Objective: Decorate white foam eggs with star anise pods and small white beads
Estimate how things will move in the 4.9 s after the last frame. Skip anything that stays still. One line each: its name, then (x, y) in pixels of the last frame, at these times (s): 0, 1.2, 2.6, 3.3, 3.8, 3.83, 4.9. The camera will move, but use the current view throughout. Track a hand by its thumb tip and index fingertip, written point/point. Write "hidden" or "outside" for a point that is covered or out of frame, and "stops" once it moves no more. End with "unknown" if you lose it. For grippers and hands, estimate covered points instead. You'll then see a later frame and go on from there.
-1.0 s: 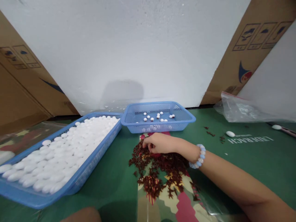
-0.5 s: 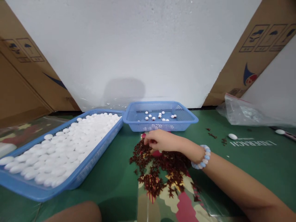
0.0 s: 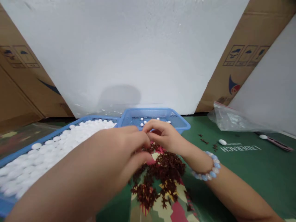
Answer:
small brown star anise piece: hidden (157, 111) (163, 118) (162, 129) (167, 124) (167, 124) (159, 124)
right hand: (146, 134)/(142, 137) (154, 115)/(153, 112) (165, 117)/(167, 122) (168, 128)/(163, 133) (170, 125)/(168, 127) (171, 123)/(169, 125) (163, 122)/(160, 127)

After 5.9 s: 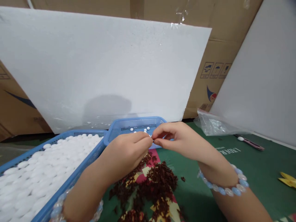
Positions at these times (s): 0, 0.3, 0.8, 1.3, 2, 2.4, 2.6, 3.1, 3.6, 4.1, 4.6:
small brown star anise piece: (153, 140) (152, 137) (149, 144) (148, 139) (147, 132) (153, 132) (159, 138) (152, 149) (156, 161) (144, 134) (143, 137)
left hand: (148, 144)/(150, 149) (148, 145)/(151, 152) (141, 145)/(148, 152) (171, 152)/(160, 155) (147, 133)/(145, 140) (147, 137)/(152, 142) (149, 145)/(156, 150) (148, 148)/(149, 147) (152, 165)/(138, 149) (138, 134)/(131, 136) (136, 138)/(137, 142)
right hand: (154, 139)/(150, 143) (154, 137)/(152, 143) (158, 137)/(151, 149) (165, 147)/(164, 161) (151, 138)/(149, 131) (155, 136)/(153, 131) (158, 140)/(160, 142) (155, 145)/(158, 157) (163, 162)/(163, 181) (147, 138)/(144, 141) (140, 138)/(139, 144)

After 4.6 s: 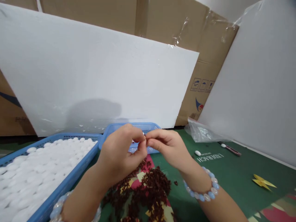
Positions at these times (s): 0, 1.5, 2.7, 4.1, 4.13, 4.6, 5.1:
small brown star anise piece: (146, 139) (148, 145) (157, 146) (144, 135) (144, 136) (146, 136) (152, 136)
left hand: (140, 140)/(143, 143) (140, 143)/(135, 130) (146, 145)/(135, 130) (138, 133)/(127, 118) (138, 133)/(128, 117) (142, 135)/(137, 121) (146, 137)/(143, 123)
right hand: (143, 140)/(142, 146) (149, 145)/(149, 150) (159, 143)/(163, 152) (157, 137)/(155, 131) (155, 138)/(154, 131) (148, 138)/(149, 135) (152, 142)/(158, 134)

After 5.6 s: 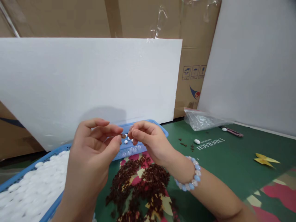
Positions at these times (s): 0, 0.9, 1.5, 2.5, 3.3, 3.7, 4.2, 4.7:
small brown star anise piece: (123, 136) (131, 131) (131, 135) (131, 138) (133, 137) (134, 136) (133, 136) (131, 138)
left hand: (118, 137)/(107, 125) (128, 130)/(121, 121) (129, 132)/(123, 126) (132, 136)/(133, 136) (133, 137)/(132, 136) (133, 137)/(131, 145) (132, 137)/(130, 149) (127, 140)/(127, 152)
right hand: (131, 133)/(134, 132) (149, 119)/(147, 120) (131, 138)/(130, 130) (135, 139)/(122, 139) (132, 135)/(130, 140) (136, 133)/(134, 139) (136, 132)/(134, 138) (132, 137)/(132, 140)

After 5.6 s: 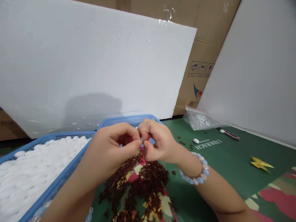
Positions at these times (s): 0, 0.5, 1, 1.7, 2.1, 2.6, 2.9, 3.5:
small brown star anise piece: (140, 137) (125, 130) (108, 123) (135, 129) (140, 131) (130, 126) (136, 129) (142, 135)
left hand: (137, 139)/(137, 148) (130, 138)/(133, 147) (101, 119)/(104, 123) (128, 128)/(133, 129) (131, 133)/(137, 134) (129, 126)/(131, 128) (132, 130)/(136, 134) (134, 136)/(138, 145)
right hand: (146, 141)/(150, 142) (143, 140)/(147, 142) (125, 149)/(125, 146) (137, 133)/(139, 127) (144, 134)/(147, 134) (147, 122)/(145, 113) (139, 132)/(135, 136) (147, 133)/(145, 142)

